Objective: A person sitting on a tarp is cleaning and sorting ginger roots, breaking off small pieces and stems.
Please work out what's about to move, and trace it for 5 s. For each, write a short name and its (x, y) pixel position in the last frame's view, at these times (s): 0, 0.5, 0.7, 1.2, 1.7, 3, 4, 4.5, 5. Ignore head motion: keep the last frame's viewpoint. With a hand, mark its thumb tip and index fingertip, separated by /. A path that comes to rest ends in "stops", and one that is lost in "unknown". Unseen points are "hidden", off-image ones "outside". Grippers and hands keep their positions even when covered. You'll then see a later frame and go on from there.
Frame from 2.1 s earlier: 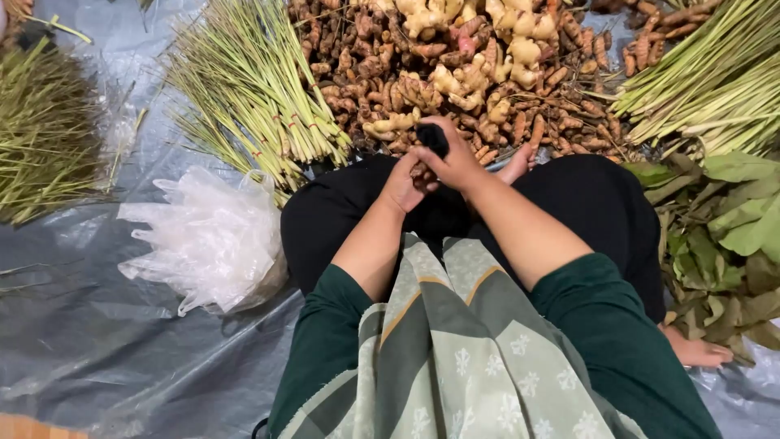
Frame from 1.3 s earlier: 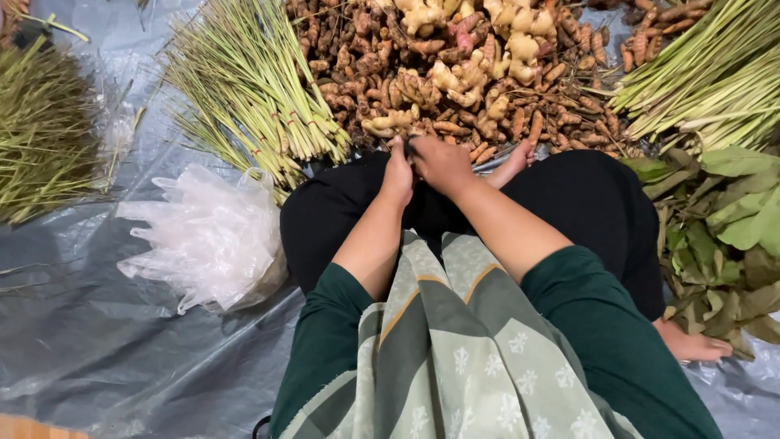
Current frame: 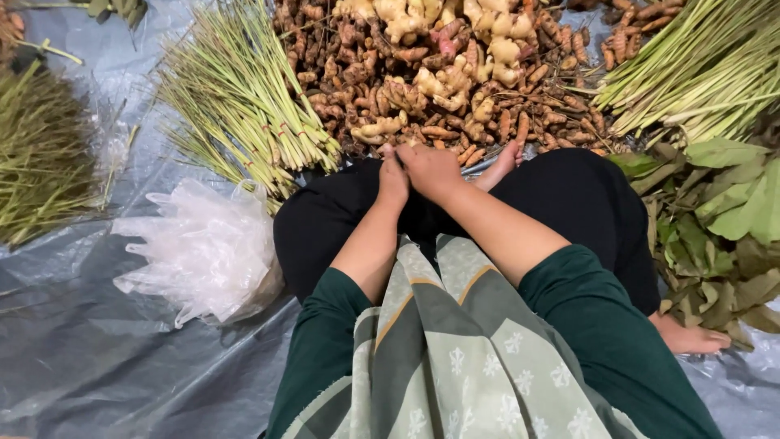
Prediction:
black cloth: (401, 159) (448, 117) (421, 144) (432, 140) (448, 150) (462, 142) (409, 153) (423, 140) (419, 146)
knobby tan ginger root: hidden (418, 168) (419, 173) (424, 165) (430, 160) (416, 146) (406, 168) (398, 150) (397, 153)
left hand: (393, 147)/(412, 150) (403, 147)/(411, 153) (408, 149)/(412, 159) (429, 166)/(424, 162) (440, 170)/(431, 160) (414, 148)/(415, 142) (399, 144)/(409, 144) (379, 140)/(390, 143) (377, 141)/(387, 139)
right hand: (405, 163)/(408, 155) (444, 115)/(452, 103) (420, 144)/(424, 136) (418, 148)/(420, 128) (441, 117)/(438, 126) (456, 108)/(466, 110) (414, 152)/(403, 140) (433, 135)/(415, 127) (431, 146)/(413, 137)

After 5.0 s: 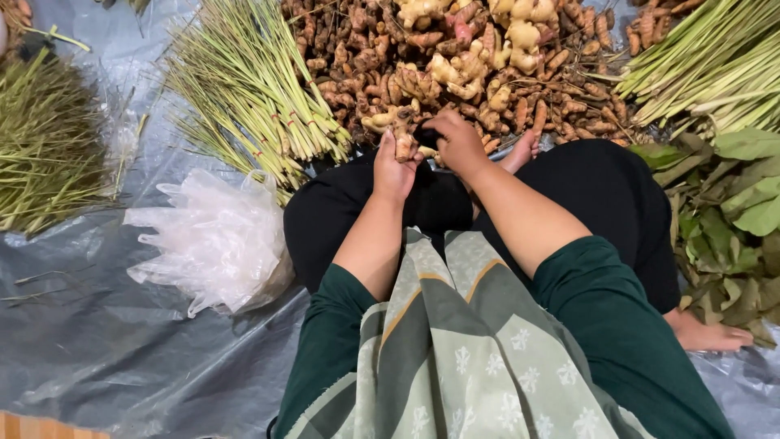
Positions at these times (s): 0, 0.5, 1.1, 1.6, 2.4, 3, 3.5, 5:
black cloth: (428, 135) (411, 148) (416, 148) (415, 149) (417, 144) (433, 121) (421, 140) (409, 141)
knobby tan ginger root: (406, 143) (407, 150) (408, 158) (411, 157) (414, 157) (408, 147) (408, 157) (400, 154)
left hand: (385, 130)/(396, 128) (388, 127)/(413, 128) (382, 131)/(412, 137) (386, 131)/(418, 138) (383, 128)/(413, 131) (371, 132)/(409, 134) (380, 131)/(418, 133) (369, 129)/(391, 139)
right hand: (441, 136)/(422, 126) (421, 146)/(406, 144) (425, 138)/(411, 134) (427, 136)/(412, 135) (429, 130)/(416, 131) (445, 125)/(434, 112) (408, 142)/(419, 132) (414, 146)/(411, 133)

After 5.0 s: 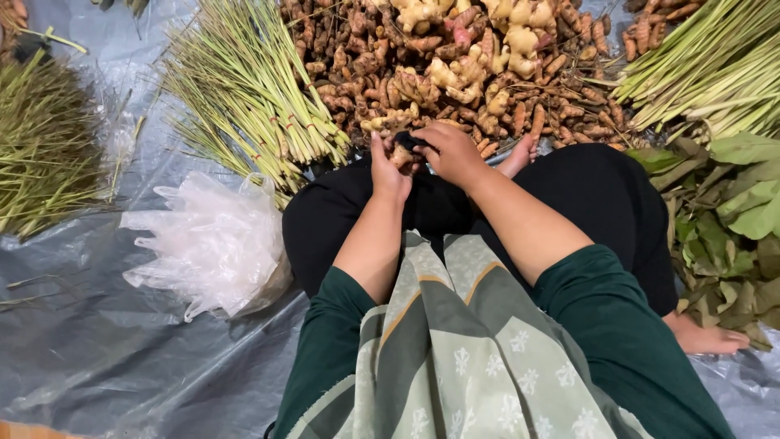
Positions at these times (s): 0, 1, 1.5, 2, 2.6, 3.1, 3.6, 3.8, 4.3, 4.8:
black cloth: (409, 141) (420, 140) (420, 130) (432, 130) (445, 127) (465, 117) (443, 129) (421, 137) (469, 130) (435, 129)
knobby tan ginger root: (401, 155) (414, 157) (416, 158) (421, 149) (425, 150) (402, 138) (417, 141) (399, 139) (410, 138) (407, 142)
left hand: (370, 129)/(392, 140) (394, 136)/(408, 144) (408, 140)/(416, 147) (402, 136)/(415, 141) (419, 134)/(422, 137) (398, 132)/(390, 127) (412, 141)/(403, 130) (410, 136)/(402, 125) (408, 138)/(399, 130) (417, 144)/(407, 137)
right hand: (415, 147)/(412, 134) (425, 140)/(417, 127) (426, 135)/(418, 124) (434, 131)/(427, 114) (437, 128)/(434, 113) (456, 117)/(455, 104) (449, 117)/(448, 109) (432, 145)/(413, 122) (480, 92)/(476, 101) (432, 126)/(437, 113)

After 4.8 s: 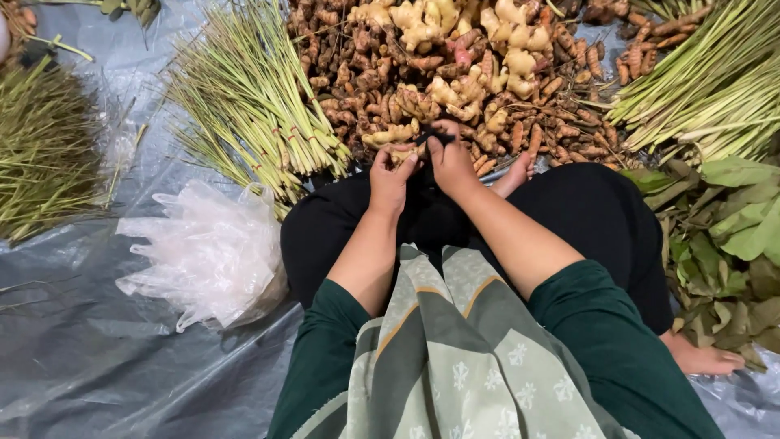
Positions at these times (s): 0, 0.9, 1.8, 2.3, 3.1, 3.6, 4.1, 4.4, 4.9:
black cloth: (433, 141) (439, 142) (446, 150) (439, 124) (421, 144) (475, 125) (478, 125) (468, 131) (493, 132)
knobby tan ginger root: (405, 154) (413, 155) (426, 159) (421, 154) (416, 164) (414, 143) (417, 149) stops
left hand: (415, 156)/(405, 148) (415, 159)/(404, 152) (420, 162)/(420, 168) (420, 150)/(420, 163) (407, 147)/(407, 158) (410, 150)/(407, 159) (403, 154)/(408, 152) stops
right hand: (429, 138)/(434, 126) (440, 131)/(438, 155) (449, 123)/(459, 146) (429, 123)/(445, 144) (423, 141)/(426, 138) (470, 109)/(475, 117) (479, 126)/(488, 102) (469, 135)/(482, 99) (480, 109)/(493, 114)

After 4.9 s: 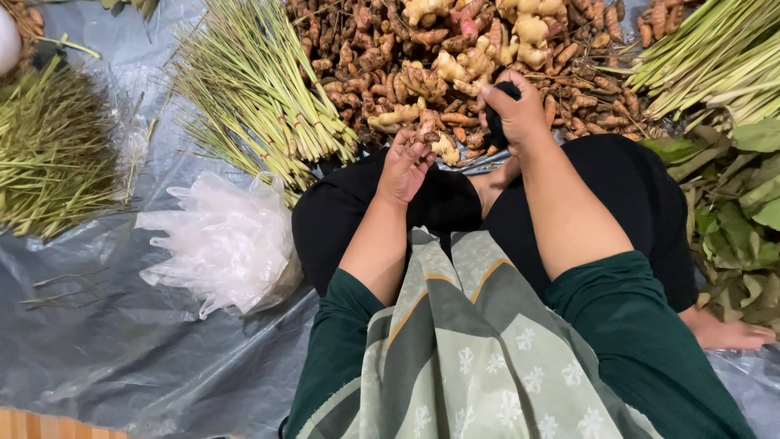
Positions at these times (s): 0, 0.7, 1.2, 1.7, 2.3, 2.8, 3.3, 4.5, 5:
black cloth: (498, 112) (465, 115) (445, 128) (418, 118) (428, 117) (467, 102) (464, 110) hidden hidden
knobby tan ginger root: (422, 133) (417, 129) (417, 146) (425, 157) (429, 159) (426, 141) hidden (446, 74) hidden
left hand: (418, 147)/(412, 136) (414, 139)/(408, 131) (418, 144)/(419, 139) (409, 129)/(433, 140) (415, 133)/(433, 153) (429, 135)/(431, 134) (470, 146)/(461, 135) (409, 60)/(425, 54) (417, 44)/(424, 38)
right hand: (484, 88)/(499, 93) (457, 115)/(451, 112) (439, 129)/(431, 125) (423, 130)/(416, 111) (431, 114)/(429, 104) (478, 85)/(476, 76) (467, 98)/(467, 99) (459, 88)/(452, 66) unknown

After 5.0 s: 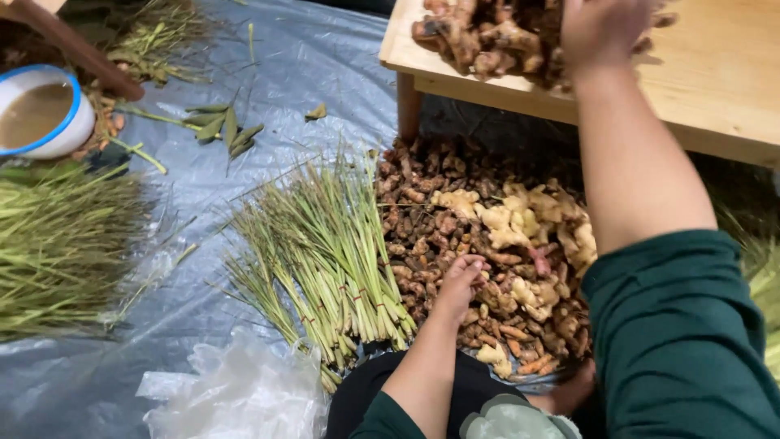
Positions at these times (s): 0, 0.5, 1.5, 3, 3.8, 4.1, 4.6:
black cloth: hidden hidden (592, 344) (577, 320) (571, 331) (564, 330) (561, 342)
long brown ginger root: hidden hidden hidden (501, 253) (530, 351) (536, 359) (504, 340)
left hand: (476, 263)/(482, 258) (465, 260)/(472, 259) (359, 258)/(355, 253) (467, 287)/(478, 259) (543, 377)/(526, 331) (541, 377)/(547, 352) (484, 337)/(490, 324)

